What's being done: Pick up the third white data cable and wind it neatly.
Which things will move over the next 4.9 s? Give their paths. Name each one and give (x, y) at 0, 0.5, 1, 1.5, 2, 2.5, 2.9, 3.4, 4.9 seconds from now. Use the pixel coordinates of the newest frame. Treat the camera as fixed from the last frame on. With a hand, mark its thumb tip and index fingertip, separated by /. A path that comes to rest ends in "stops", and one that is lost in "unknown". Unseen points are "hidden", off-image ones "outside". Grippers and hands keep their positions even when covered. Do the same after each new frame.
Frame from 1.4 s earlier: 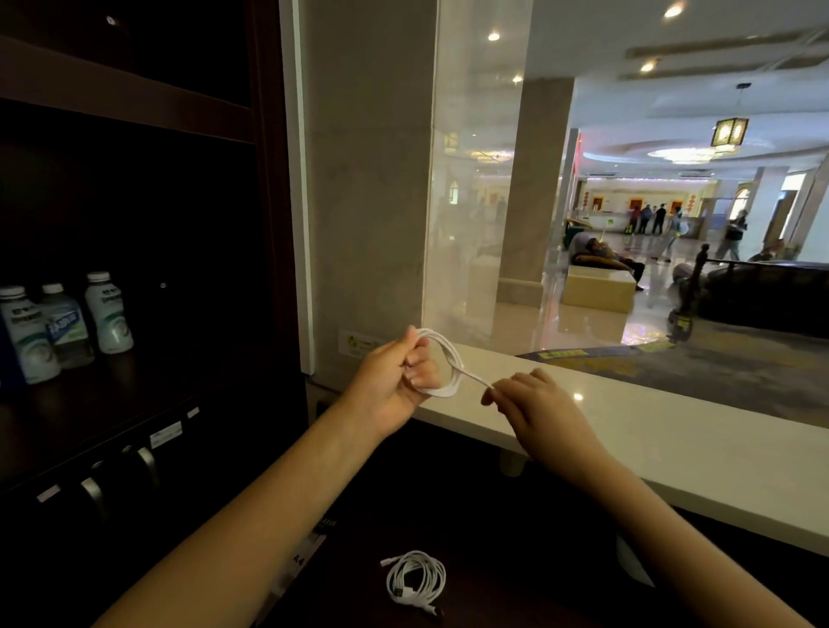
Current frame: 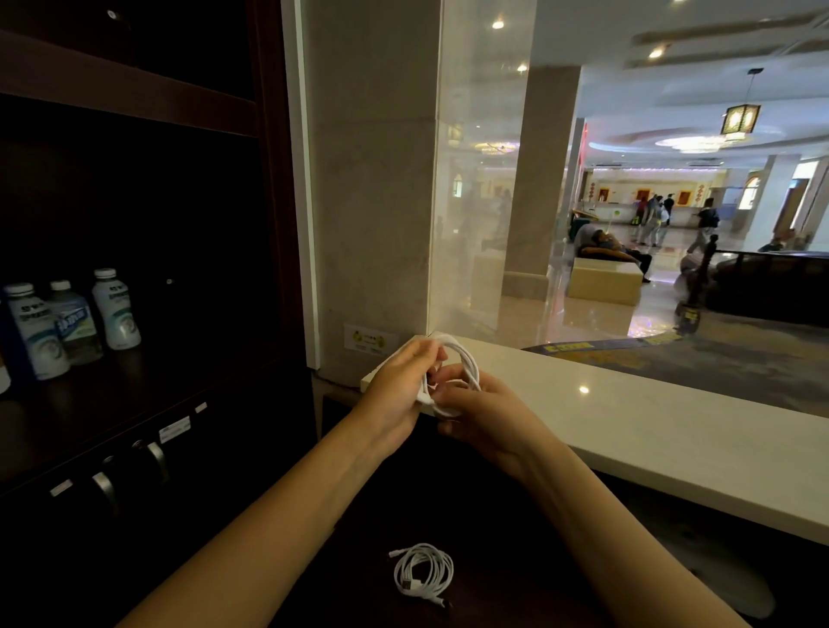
white data cable: (448, 374) (456, 381) (449, 389) (449, 389) (450, 397) (447, 393) (461, 380) (463, 404) (429, 553)
left hand: (434, 340)/(453, 354) (424, 378)/(435, 373) (424, 370)/(436, 383) (453, 368)/(441, 382) (449, 379)/(438, 389) (430, 390)/(427, 386) (443, 354)/(456, 362) (443, 372)/(456, 387) (420, 554)/(411, 550)
right hand: (429, 399)/(425, 384) (442, 399)/(442, 398) (423, 398)/(436, 401) (429, 413)/(422, 393) (436, 420)/(427, 394) (458, 379)/(449, 394) (468, 363)/(456, 383) (473, 387)/(468, 399) (433, 558)/(445, 556)

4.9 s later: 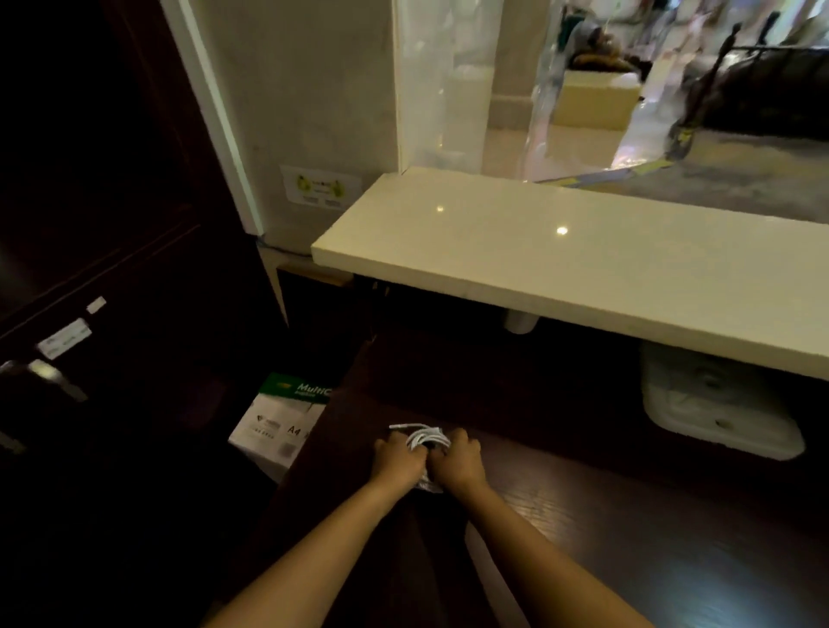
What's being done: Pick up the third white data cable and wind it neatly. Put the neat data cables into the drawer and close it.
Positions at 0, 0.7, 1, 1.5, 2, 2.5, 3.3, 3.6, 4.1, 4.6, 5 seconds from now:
white data cable: (427, 442) (518, 356) (704, 491) outside outside outside outside outside outside outside outside
coiled white data cable bundle: (426, 456) (485, 374) (706, 566) outside outside outside outside outside outside outside outside
left hand: (418, 447)/(406, 439) (508, 330)/(531, 314) (684, 445)/(711, 428) outside (526, 625)/(519, 598) (528, 626)/(524, 613) outside/(524, 607) outside outside outside outside
right hand: (433, 449)/(446, 441) (513, 339)/(518, 343) (728, 468)/(701, 465) outside outside outside outside outside outside outside outside

